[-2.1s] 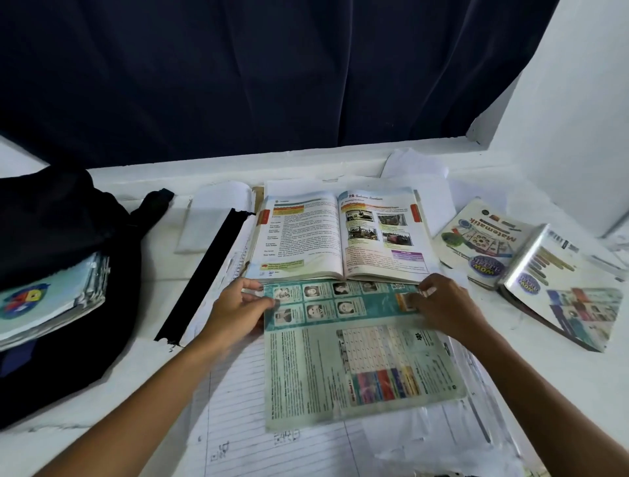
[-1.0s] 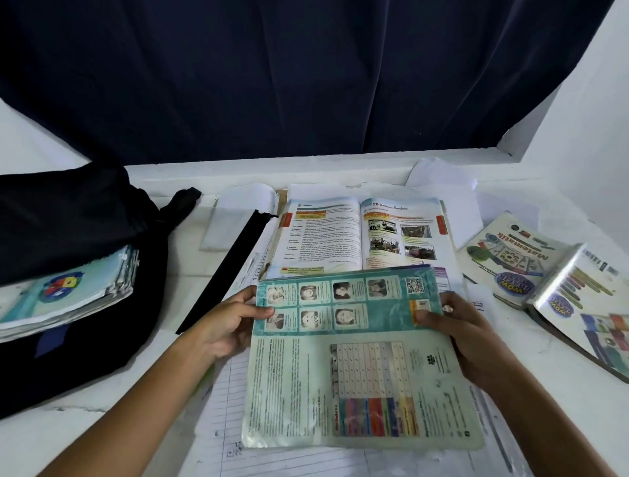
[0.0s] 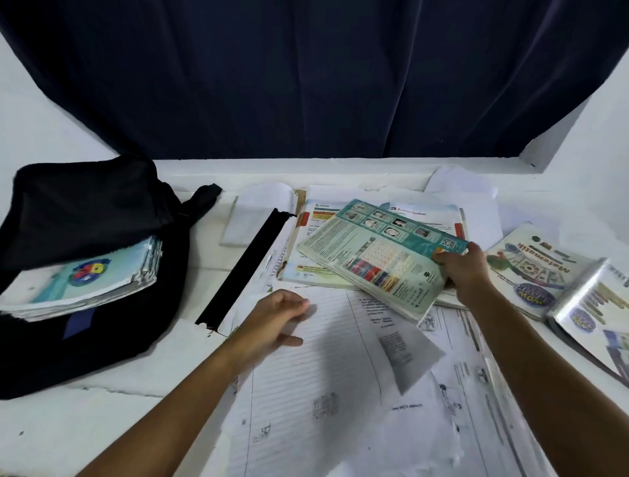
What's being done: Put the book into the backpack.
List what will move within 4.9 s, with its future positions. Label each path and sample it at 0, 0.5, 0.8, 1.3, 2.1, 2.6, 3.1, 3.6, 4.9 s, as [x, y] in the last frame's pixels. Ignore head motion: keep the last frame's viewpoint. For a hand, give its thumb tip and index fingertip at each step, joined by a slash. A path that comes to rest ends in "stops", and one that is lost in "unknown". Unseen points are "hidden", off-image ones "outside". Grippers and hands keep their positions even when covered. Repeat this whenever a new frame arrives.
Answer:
teal paperback textbook: [383, 256] [382, 259] [382, 259] [382, 259] [398, 240] [469, 262] stops
open illustrated textbook: [371, 241] [371, 241] [371, 241] [371, 241] [385, 244] [398, 233] stops
stack of lined and printed papers: [314, 379] [320, 400] [311, 423] [344, 454] [362, 418] [365, 415] [378, 420] [388, 405] [417, 401]
left hand: [308, 303]/[305, 307] [314, 324]/[309, 322] [285, 352]/[278, 335] [329, 373]/[308, 322] [360, 406]/[350, 336] [357, 386]/[332, 329] [346, 355]/[305, 307] [318, 333]/[275, 305] [340, 348]/[337, 324]
right hand: [432, 255]/[446, 246] [354, 359]/[371, 331] [353, 367]/[378, 332] [406, 320]/[420, 300] [383, 280]/[381, 248] [411, 297]/[412, 281] [395, 335]/[397, 321] [401, 354]/[397, 327] [482, 337]/[488, 345]

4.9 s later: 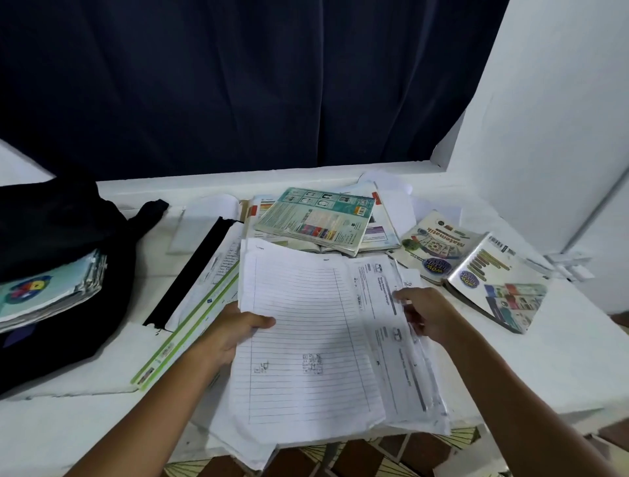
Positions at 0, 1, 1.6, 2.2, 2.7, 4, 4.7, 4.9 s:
stack of lined and printed papers: [319, 339] [366, 351] [393, 258] [304, 303] [315, 336] [350, 339] [387, 262] [415, 225]
left hand: [276, 325]/[274, 306] [333, 323]/[321, 312] [352, 252]/[352, 229] [282, 281]/[283, 271] [285, 307]/[277, 303] [308, 306]/[304, 295] [350, 232]/[344, 208] [370, 217]/[372, 196]
right hand: [393, 301]/[397, 306] [399, 323]/[386, 298] [440, 241]/[435, 219] [432, 312]/[430, 314] [413, 299]/[412, 279] [390, 315]/[384, 285] [444, 249]/[441, 225] [459, 246]/[461, 215]

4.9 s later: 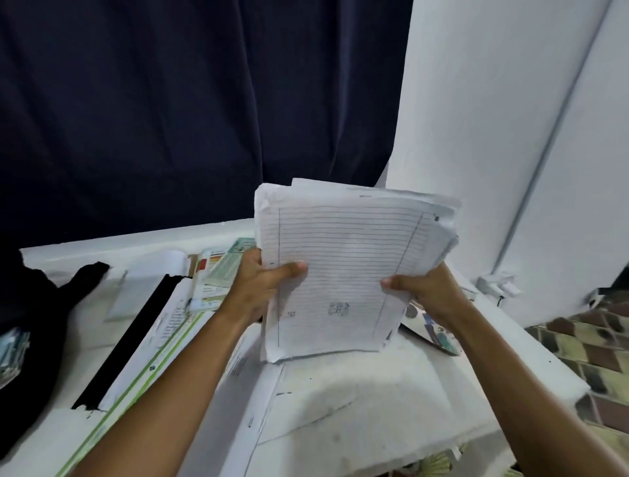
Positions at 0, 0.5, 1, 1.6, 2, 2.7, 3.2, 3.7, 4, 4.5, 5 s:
stack of lined and printed papers: [344, 270] [339, 286] [345, 281] [331, 287] [310, 321] [313, 389] [206, 405] [190, 410] [203, 415] [203, 413] [141, 376]
green folder with clear cover: [172, 379] [172, 379] [172, 379] [172, 379] [172, 379] [134, 422] [92, 421] [158, 432] [171, 435] [162, 434] [60, 414]
left hand: [304, 267]/[304, 248] [310, 297]/[305, 276] [317, 308]/[311, 295] [301, 305]/[299, 293] [217, 463]/[210, 402] [124, 336]/[139, 347] [91, 338]/[122, 340] [142, 395]/[131, 384] [146, 400]/[139, 412] [137, 441]/[164, 394] [58, 450]/[91, 380]
right hand: [381, 286]/[385, 256] [368, 290]/[372, 287] [373, 299]/[372, 293] [364, 298]/[360, 287] [337, 336]/[333, 323] [333, 421]/[339, 394] [226, 413]/[238, 406] [255, 371]/[255, 391] [259, 392]/[264, 400] [246, 383]/[279, 364] [200, 374]/[198, 343]

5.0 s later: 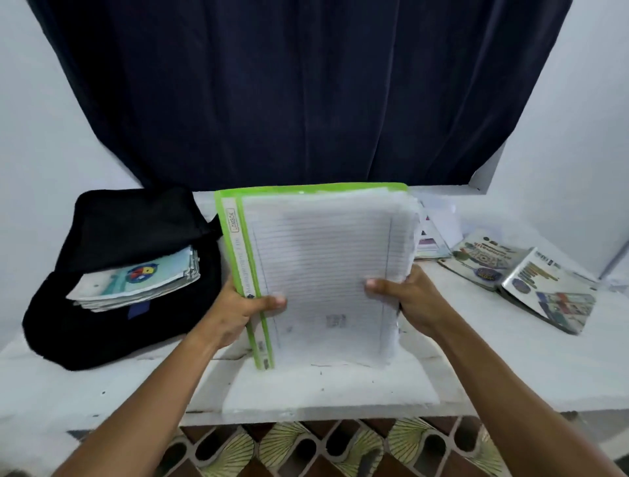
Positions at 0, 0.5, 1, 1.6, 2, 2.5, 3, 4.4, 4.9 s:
stack of lined and printed papers: [326, 277] [315, 282] [239, 303] [241, 293] [206, 290] [194, 335] [194, 352] [202, 342] [182, 289]
green folder with clear cover: [316, 275] [305, 276] [238, 288] [244, 282] [214, 281] [202, 328] [194, 344] [195, 335] [180, 287]
black backpack: [133, 275] [133, 275] [133, 275] [133, 275] [133, 275] [133, 275] [133, 275] [165, 275] [176, 283]
left hand: [290, 309]/[284, 277] [260, 276]/[266, 249] [220, 244]/[218, 222] [187, 275]/[197, 280] [174, 292]/[158, 276] [165, 338]/[152, 309] [37, 252]/[24, 268] [117, 237]/[81, 227] [107, 190]/[68, 182]
right hand: [370, 284]/[363, 264] [402, 169]/[352, 209] [299, 275]/[281, 257] [266, 299]/[268, 280] [309, 240]/[261, 268] [240, 336]/[231, 309] [200, 330]/[194, 324] [144, 313]/[157, 309] [146, 266]/[148, 271]

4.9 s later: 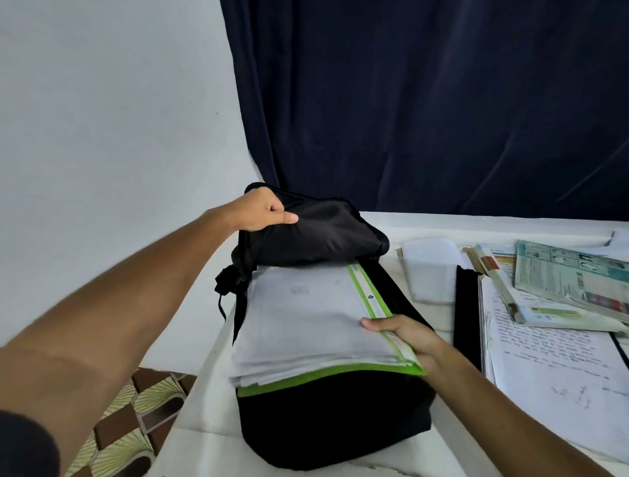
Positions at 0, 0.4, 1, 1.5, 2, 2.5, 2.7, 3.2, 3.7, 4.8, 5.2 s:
teal paperback textbook: [575, 280] [575, 280] [575, 280] [575, 280] [575, 280] [575, 280] [575, 280] [575, 280] [582, 283] outside outside
stack of lined and printed papers: [314, 325] [307, 309] [301, 315] [302, 316] [299, 320] [287, 316] stops
green folder with clear cover: [322, 327] [314, 312] [308, 318] [310, 318] [305, 322] [289, 318] stops
black backpack: [324, 325] [324, 312] [320, 319] [321, 321] [311, 325] [285, 299] stops
left hand: [293, 220]/[262, 211] [294, 203]/[261, 198] [292, 229]/[259, 224] [294, 235]/[261, 231] [291, 279]/[257, 271] [493, 303]/[479, 312] [547, 329]/[533, 335] [561, 312]/[556, 317] [528, 273]/[530, 283] outside/[617, 370] [608, 329]/[602, 337]
right hand: [360, 331]/[350, 333] [343, 301]/[341, 302] [332, 302]/[352, 286] [298, 371]/[287, 321] [302, 361]/[299, 323] [526, 308]/[528, 315] [571, 360]/[563, 364] outside outside outside outside

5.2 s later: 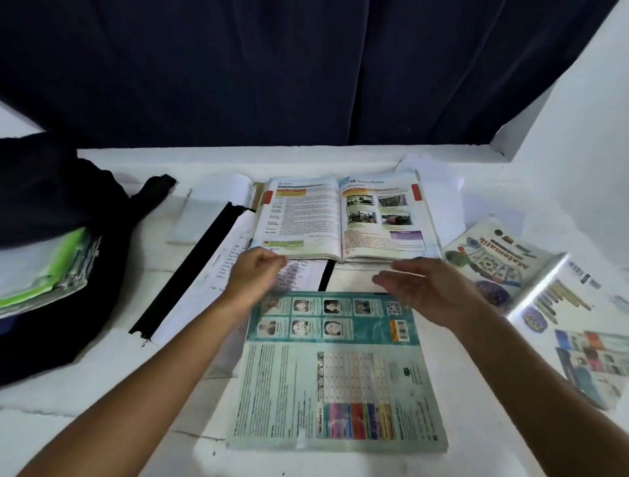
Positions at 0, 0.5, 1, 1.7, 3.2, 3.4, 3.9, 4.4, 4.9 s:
open illustrated textbook: [342, 216] [340, 217] [338, 213] [334, 323] [333, 347] stops
bunch of small white sheets: hidden hidden hidden [329, 213] [329, 213] [329, 213] [337, 218] [359, 215] [350, 208]
left hand: [288, 259]/[286, 267] [288, 226]/[310, 233] [253, 211]/[266, 216] [221, 411]/[228, 387] [318, 301]/[314, 269] [296, 224]/[288, 226] [315, 223]/[305, 209] [342, 207]/[338, 208] [334, 197]/[339, 196]
right hand: [396, 267]/[386, 269] [375, 235]/[366, 248] [381, 229]/[385, 217] [422, 395]/[415, 363] [353, 287]/[345, 278] [387, 229]/[378, 226] [369, 200]/[365, 199] [362, 215]/[362, 205] [364, 201]/[359, 190]

